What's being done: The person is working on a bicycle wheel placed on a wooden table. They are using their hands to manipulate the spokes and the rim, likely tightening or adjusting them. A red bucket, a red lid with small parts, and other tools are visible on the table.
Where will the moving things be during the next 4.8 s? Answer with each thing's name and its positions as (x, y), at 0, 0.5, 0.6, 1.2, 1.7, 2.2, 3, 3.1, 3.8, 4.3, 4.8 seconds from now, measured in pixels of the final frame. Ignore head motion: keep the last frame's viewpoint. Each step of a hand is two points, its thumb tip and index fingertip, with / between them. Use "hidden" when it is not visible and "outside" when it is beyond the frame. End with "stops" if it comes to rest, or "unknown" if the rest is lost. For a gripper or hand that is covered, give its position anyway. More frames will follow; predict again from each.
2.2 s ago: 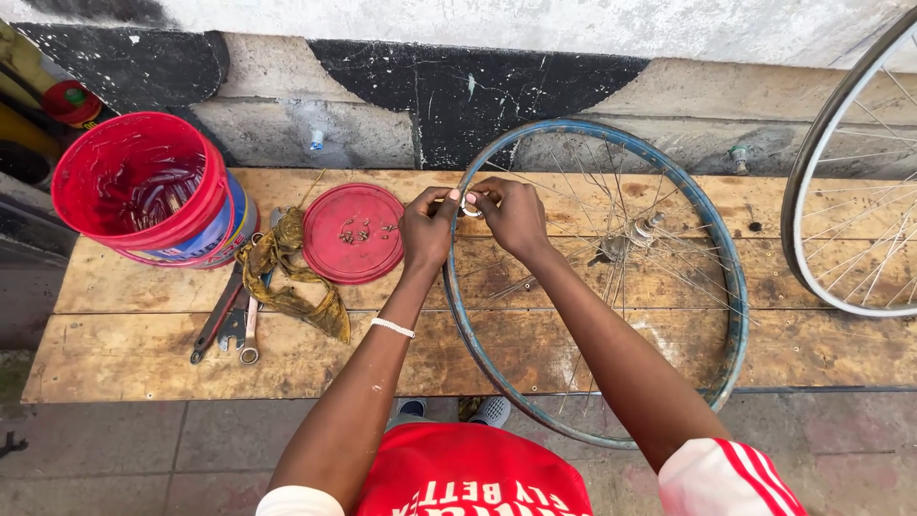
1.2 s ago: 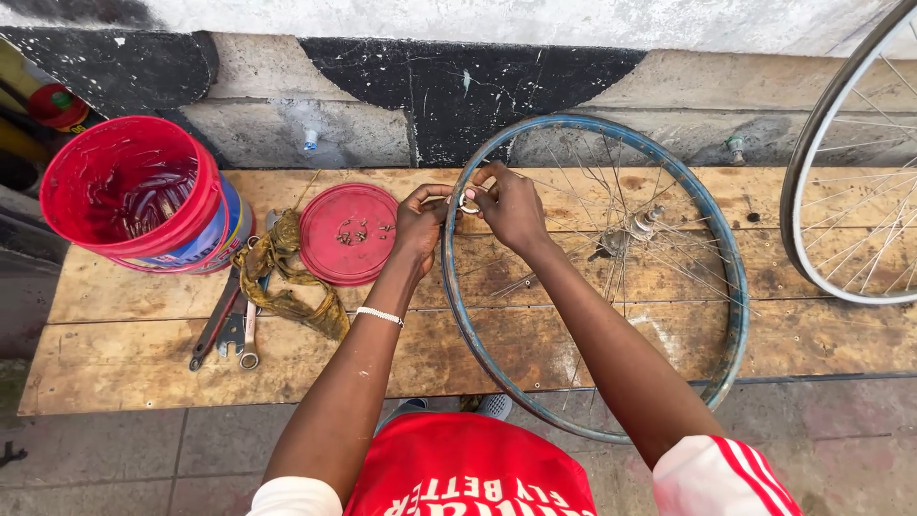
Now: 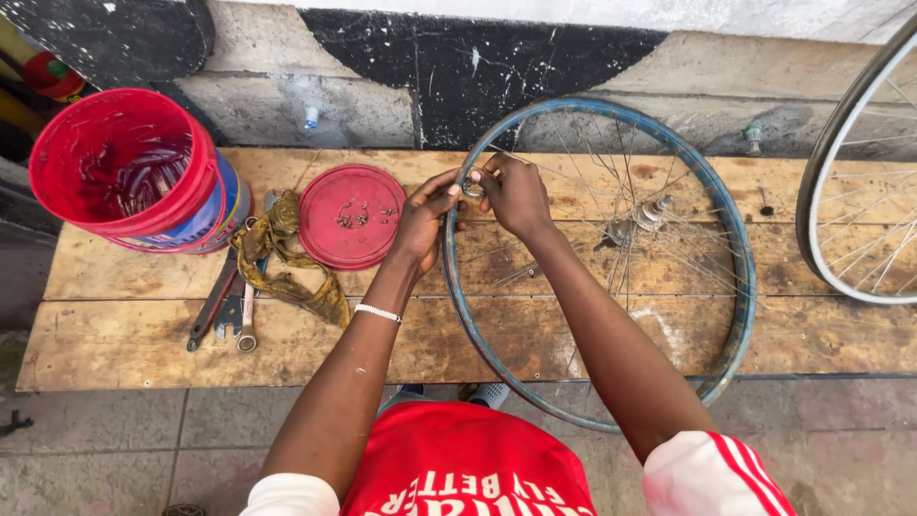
blue-rimmed bicycle wheel: (600, 261) (615, 255) (611, 255) (610, 256) (605, 255) (604, 258) (602, 262) (603, 266) (598, 272) (596, 272) (599, 281)
round silver spoke wrench: (471, 188) (476, 192) (474, 199) (475, 196) (471, 190) (478, 195) (472, 189) (473, 193) (487, 159) (478, 195) (503, 194)
left hand: (459, 191)/(459, 173) (455, 193)/(461, 180) (451, 193)/(460, 184) (451, 191)/(457, 190) (453, 183)/(459, 182) (454, 185)/(460, 184) (448, 183)/(459, 185) (447, 186)/(456, 187) (446, 196)/(453, 192) (432, 193)/(442, 197) (440, 175)/(448, 180)
right hand: (477, 177)/(477, 183) (482, 188)/(486, 200) (484, 189)/(487, 187) (485, 193)/(487, 199) (486, 197)/(487, 194) (479, 207)/(484, 185) (481, 196)/(481, 196) (484, 198)/(484, 199) (490, 168)/(485, 173) (483, 201)/(481, 202) (504, 199)/(504, 206)

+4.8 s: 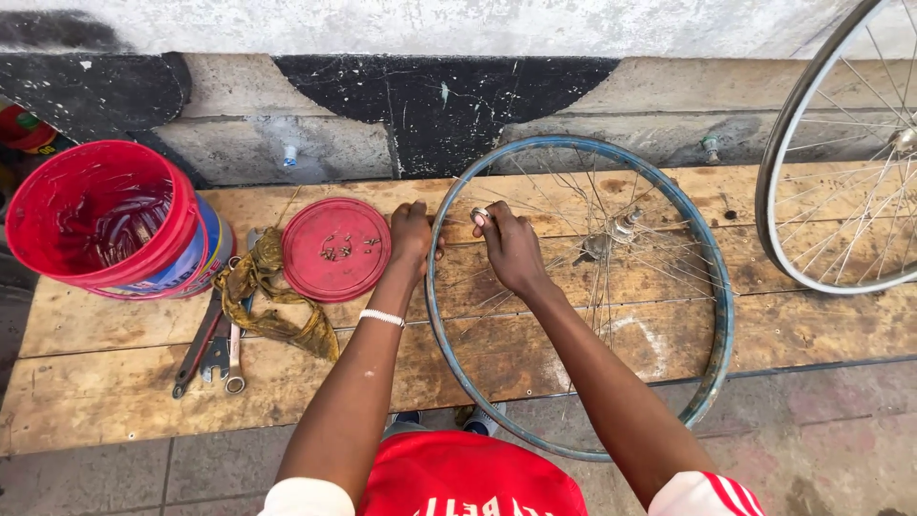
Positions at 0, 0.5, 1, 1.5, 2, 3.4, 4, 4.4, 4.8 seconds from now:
blue-rimmed bicycle wheel: (580, 294) (584, 274) (593, 269) (602, 271) (609, 289) (604, 299) (599, 302) (606, 317) (568, 230)
round silver spoke wrench: (480, 218) (553, 256) (641, 255) (644, 260) (663, 233) (365, 249) stops
left hand: (419, 203)/(427, 207) (428, 182)/(431, 200) (435, 172)/(438, 190) (443, 174)/(443, 194) (452, 198)/(458, 215) (345, 247)/(343, 243) (469, 207)/(458, 195) (484, 207)/(488, 228) (397, 146)/(440, 173)
right hand: (482, 222)/(482, 229) (553, 258)/(553, 245) (615, 266)/(637, 242) (625, 256)/(640, 246) (665, 214)/(647, 245) (366, 262)/(359, 256) (550, 220)/(566, 216) (619, 239)/(628, 238) (642, 201)/(637, 190)

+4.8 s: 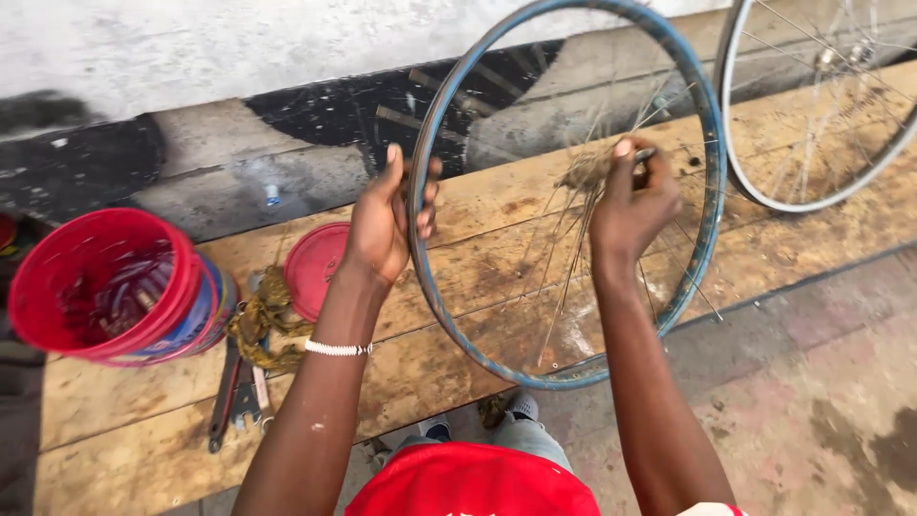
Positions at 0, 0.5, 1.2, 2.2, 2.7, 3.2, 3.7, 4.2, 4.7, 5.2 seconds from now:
blue-rimmed bicycle wheel: (567, 191) (623, 201) (637, 284) (646, 287) (686, 309) (637, 298) (622, 300) (619, 296) (607, 275) (611, 263)
left hand: (394, 149)/(436, 167) (427, 248)/(435, 234) (579, 421)/(574, 378) (526, 323)/(514, 315) (503, 299)/(490, 293) (458, 302)/(452, 299) (445, 305)/(433, 295) (442, 307)/(441, 308) (441, 301)/(438, 301) (442, 300)/(439, 300)
right hand: (626, 150)/(619, 142) (614, 139)/(606, 138) (587, 197)/(575, 201) (621, 170)/(624, 174) (538, 314)/(512, 304) (486, 302)/(477, 297) (475, 296)/(468, 294) stops

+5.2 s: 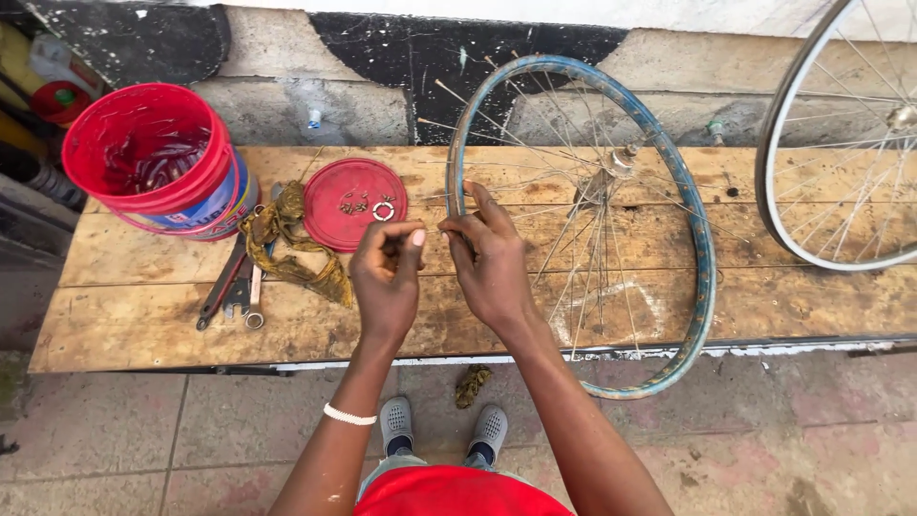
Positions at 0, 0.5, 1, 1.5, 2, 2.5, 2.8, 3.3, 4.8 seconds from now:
left hand: (420, 228)/(418, 228) (415, 228)/(417, 224) (409, 223)/(421, 214) (409, 213)/(431, 214) (419, 202)/(422, 202) (427, 180)/(432, 207) (437, 185)/(437, 206) (439, 191)/(438, 212) (494, 334)/(506, 317)

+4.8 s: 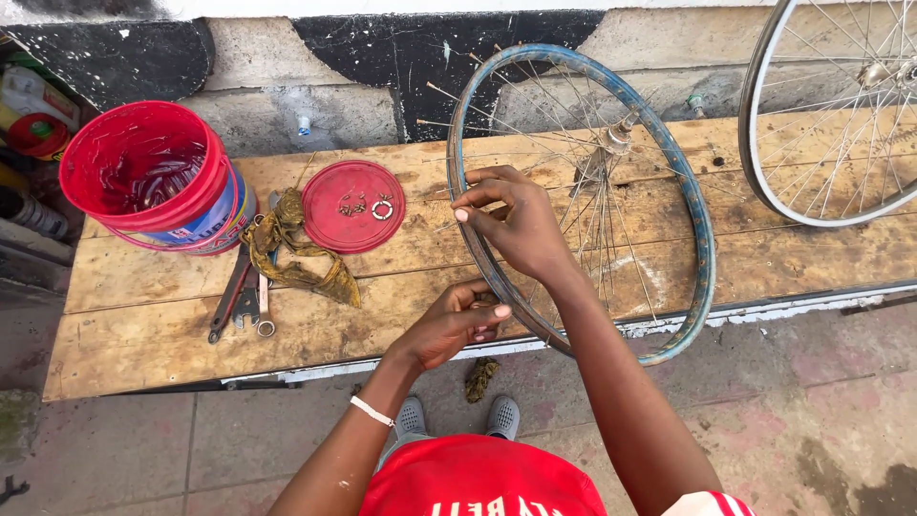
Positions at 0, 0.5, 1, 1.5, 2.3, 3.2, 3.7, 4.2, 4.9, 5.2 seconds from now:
blue-rimmed bicycle wheel: (580, 205) (578, 198) (556, 222) (548, 229) (544, 234) (542, 235) (543, 235) (547, 233) (541, 240) (540, 241)
left hand: (510, 312)/(520, 295) (505, 276)/(506, 272) (418, 207)/(439, 194) (383, 249)/(404, 251) (385, 257)/(407, 281) (373, 257)/(392, 271) (376, 219)/(386, 225) (395, 220)/(396, 212) (385, 231)/(385, 224) (385, 230)/(381, 231)
right hand: (462, 216)/(459, 203) (542, 251)/(537, 256) (463, 215)/(461, 223) (437, 215)/(440, 220) (427, 205)/(430, 213) (426, 197)/(432, 211) (429, 205)/(432, 212) (429, 205)/(429, 214) (418, 208)/(415, 211) (415, 206)/(413, 210)

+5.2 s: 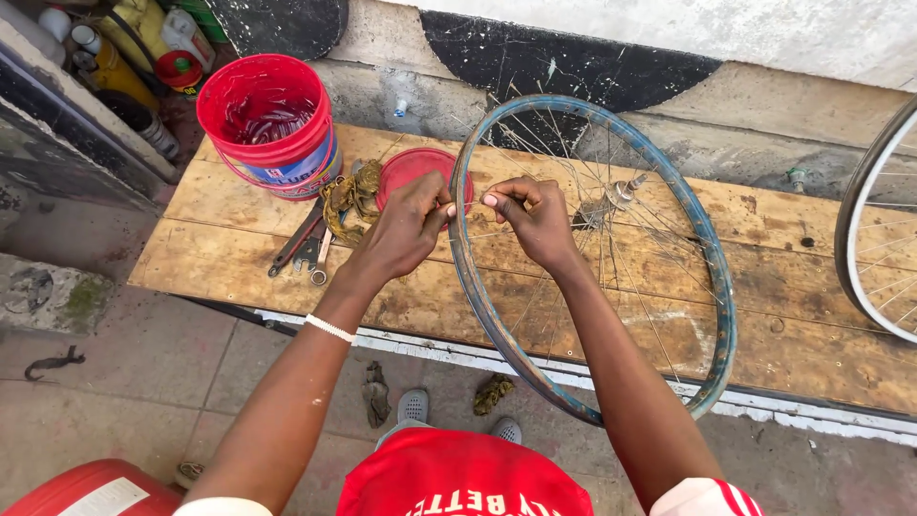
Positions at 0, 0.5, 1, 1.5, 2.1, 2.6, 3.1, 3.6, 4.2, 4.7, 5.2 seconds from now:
left hand: (450, 211)/(446, 211) (448, 199)/(450, 205) (451, 206)/(451, 199) (450, 217)/(447, 202) (448, 215)/(449, 207) (449, 212)/(450, 208) (446, 210)/(450, 209) (442, 215)/(444, 212) (443, 215)/(442, 201) (442, 222)/(443, 208) (404, 191)/(411, 194)

